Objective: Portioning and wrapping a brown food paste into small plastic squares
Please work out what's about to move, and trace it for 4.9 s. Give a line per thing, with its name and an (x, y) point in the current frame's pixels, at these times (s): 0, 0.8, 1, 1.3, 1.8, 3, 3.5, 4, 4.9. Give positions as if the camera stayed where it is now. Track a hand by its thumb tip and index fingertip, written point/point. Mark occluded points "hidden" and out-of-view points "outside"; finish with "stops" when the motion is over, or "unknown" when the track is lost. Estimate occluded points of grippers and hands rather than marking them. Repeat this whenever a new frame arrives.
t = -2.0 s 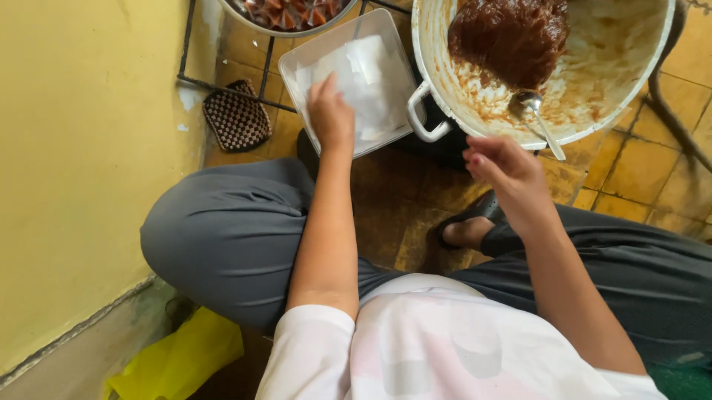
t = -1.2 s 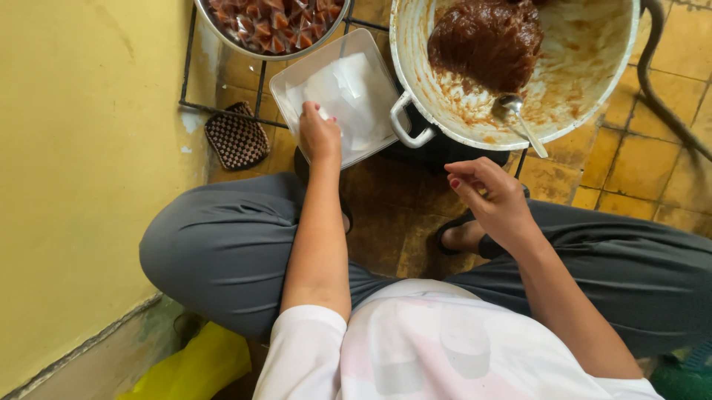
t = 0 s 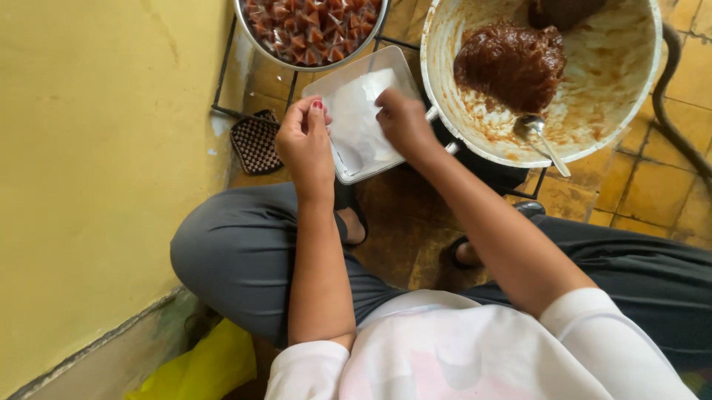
metal spoon: (541, 141) (539, 124) (542, 115) (529, 71) (507, 67) (511, 88) (511, 89) (509, 90) (522, 98)
small clear plastic square: (330, 116) (433, 182) (432, 183) (434, 174) stops
left hand: (315, 107)/(321, 100) (426, 179)/(431, 161) (428, 173)/(434, 173) (432, 156)/(430, 174) stops
right hand: (379, 114)/(376, 101) (540, 140)/(551, 126) (573, 138)/(562, 140) (538, 101)/(530, 80) (531, 97)/(510, 73) (526, 121)/(515, 89) (524, 110)/(511, 89) (532, 116)/(510, 89) (537, 121)/(525, 119)

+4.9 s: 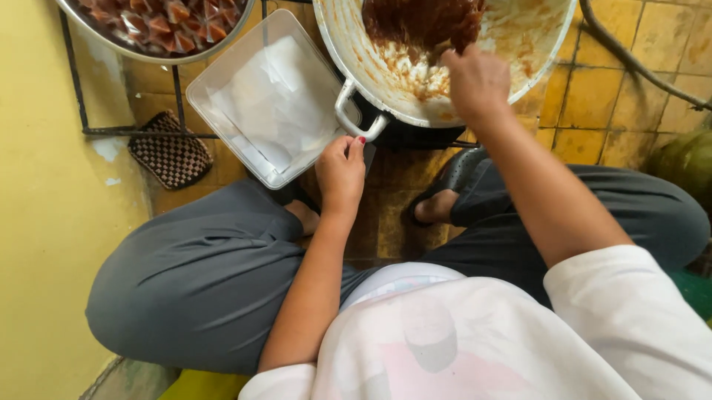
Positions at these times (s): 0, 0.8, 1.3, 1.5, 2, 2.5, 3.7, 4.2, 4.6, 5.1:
metal spoon: (444, 50) (432, 52) (422, 67) (435, 48) (445, 47) (431, 67) (448, 74) (464, 136) (476, 178) (492, 194)
small clear plastic square: (367, 157) (368, 157) (368, 155) (367, 155) (368, 157) (368, 156) (384, 178) (422, 161) (438, 173) (454, 187)
left hand: (359, 140)/(359, 156) (358, 141)/(357, 159) (359, 139)/(359, 155) (359, 140)/(359, 153) (358, 142)/(358, 158) (359, 141)/(357, 157) (370, 169)/(388, 159) (420, 167)/(416, 126) (444, 182)/(423, 128) (452, 202)/(445, 145)
right hand: (465, 71)/(453, 71) (455, 62)/(438, 49) (438, 79)/(424, 62) (453, 57)/(440, 53) (471, 70)/(457, 60) (467, 85)/(445, 74) (465, 90)/(450, 71) (488, 173)/(491, 135) (482, 187)/(487, 164) (500, 195)/(498, 185)

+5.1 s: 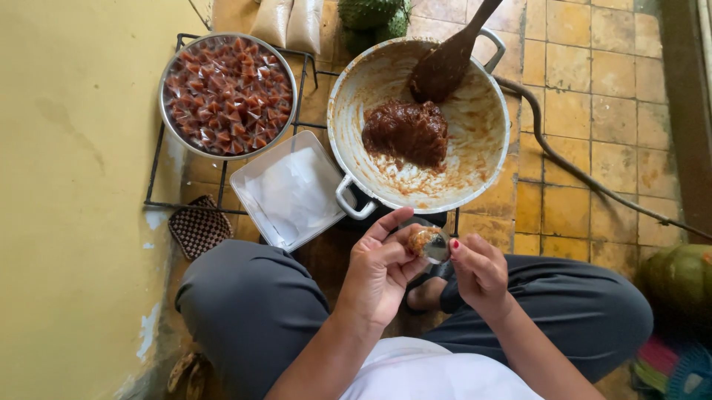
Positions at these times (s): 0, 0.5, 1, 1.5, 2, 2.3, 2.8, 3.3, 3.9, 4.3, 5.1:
metal spoon: (442, 247) (443, 240) (451, 232) (494, 129) (458, 167) (441, 186) stops
small clear plastic square: (416, 243) (409, 238) (411, 230) (389, 207) (387, 204) (402, 209) (418, 222) (422, 233) (436, 256) (462, 277) (460, 292)
left hand: (414, 254)/(409, 213) (407, 250)/(407, 210) (406, 240)/(406, 204) (384, 225)/(379, 190) (372, 208)/(374, 197) (383, 211)/(383, 201) (401, 215)/(403, 213) (428, 250)/(422, 214) (433, 270)/(427, 238) (452, 288)/(451, 259) (470, 303)/(470, 278)
right hand: (454, 254)/(448, 243) (458, 246)/(449, 237) (468, 237)/(457, 227) (511, 179)/(512, 138) (423, 176)/(416, 180) (422, 221)/(417, 201) (440, 226)/(424, 212) (451, 237)/(431, 210) (452, 261)/(456, 258) (467, 277)/(456, 225) (486, 291)/(453, 232)

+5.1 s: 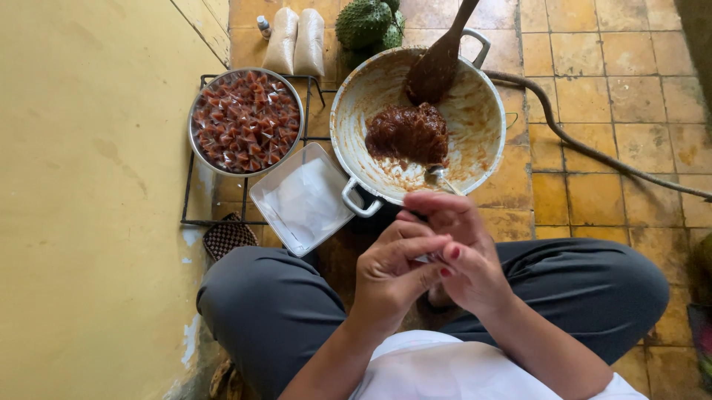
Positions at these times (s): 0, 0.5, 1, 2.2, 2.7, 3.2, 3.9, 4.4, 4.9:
small clear plastic square: (435, 257) (438, 257) (436, 252) (435, 219) (444, 220) (449, 221) (444, 216) (430, 208) (411, 204)
left hand: (448, 268)/(443, 244) (425, 242)/(433, 226) (425, 230)/(427, 235) (425, 217)/(428, 205) (434, 233)/(437, 218) (435, 226)/(442, 213) (438, 229)/(437, 212) (422, 212)/(426, 202) (402, 204)/(401, 185)
right hand: (450, 249)/(426, 205) (453, 239)/(449, 240) (444, 231)/(438, 237) (446, 223)/(440, 206) (456, 233)/(453, 222) (493, 230)/(465, 212) (452, 229)/(447, 220) (436, 216)/(432, 206) (422, 196)/(420, 192)

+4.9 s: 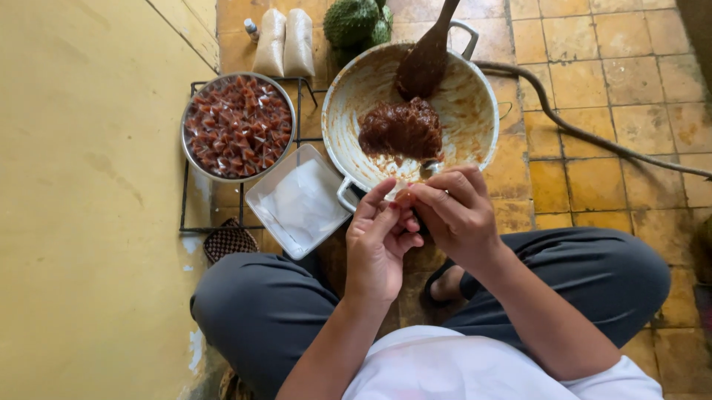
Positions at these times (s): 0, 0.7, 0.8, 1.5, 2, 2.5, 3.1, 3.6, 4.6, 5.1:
metal spoon: (432, 168) (432, 168) (432, 168) (432, 168) (432, 168) (441, 177) (439, 164) (427, 146) (416, 154) (416, 151)
small clear plastic square: (403, 202) (417, 205) (422, 211) (396, 199) (245, 157) hidden hidden hidden hidden hidden
small clear plastic square: hidden hidden hidden hidden hidden hidden (305, 184) (362, 225) stops
left hand: (394, 203)/(393, 184) (411, 210)/(403, 190) (414, 213)/(411, 200) (397, 207)/(397, 205) (253, 160)/(243, 154) (301, 214)/(299, 203) (299, 178)/(299, 172) (358, 214)/(356, 234) stops
right hand: (413, 195)/(411, 191) (432, 202)/(429, 193) (429, 209)/(425, 200) (403, 200)/(401, 202) (432, 190)/(437, 176) (459, 199)/(459, 192) (457, 182)/(447, 165) (451, 166)/(434, 151) (431, 165)/(421, 148) (436, 163)/(421, 146)

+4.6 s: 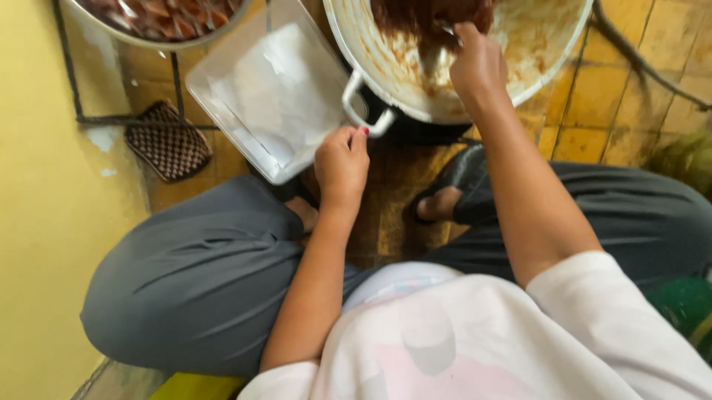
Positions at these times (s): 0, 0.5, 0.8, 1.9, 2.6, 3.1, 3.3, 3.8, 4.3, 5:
metal spoon: (447, 31) (450, 28) (446, 36) (461, 59) (465, 53) (458, 56) (461, 60) (456, 61) (486, 59) (533, 152)
small clear plastic square: (367, 143) (368, 142) (368, 142) (370, 142) (369, 142) (371, 143) (371, 141) (371, 142) (369, 147) (498, 164)
left hand: (361, 129)/(359, 150) (361, 127)/(359, 145) (362, 128)/(360, 146) (363, 127)/(359, 148) (362, 128)/(360, 146) (364, 127)/(361, 148) (364, 126)/(360, 149) (364, 126)/(361, 145) (348, 151)/(375, 129) (506, 177)/(493, 115)
right hand: (468, 55)/(459, 24) (477, 56)/(461, 20) (471, 66)/(453, 29) (491, 71)/(472, 56) (496, 89)/(471, 55) (482, 80)/(463, 60) (496, 66)/(472, 52) (496, 86)/(471, 78) (507, 86)/(496, 58) (539, 186)/(549, 154)

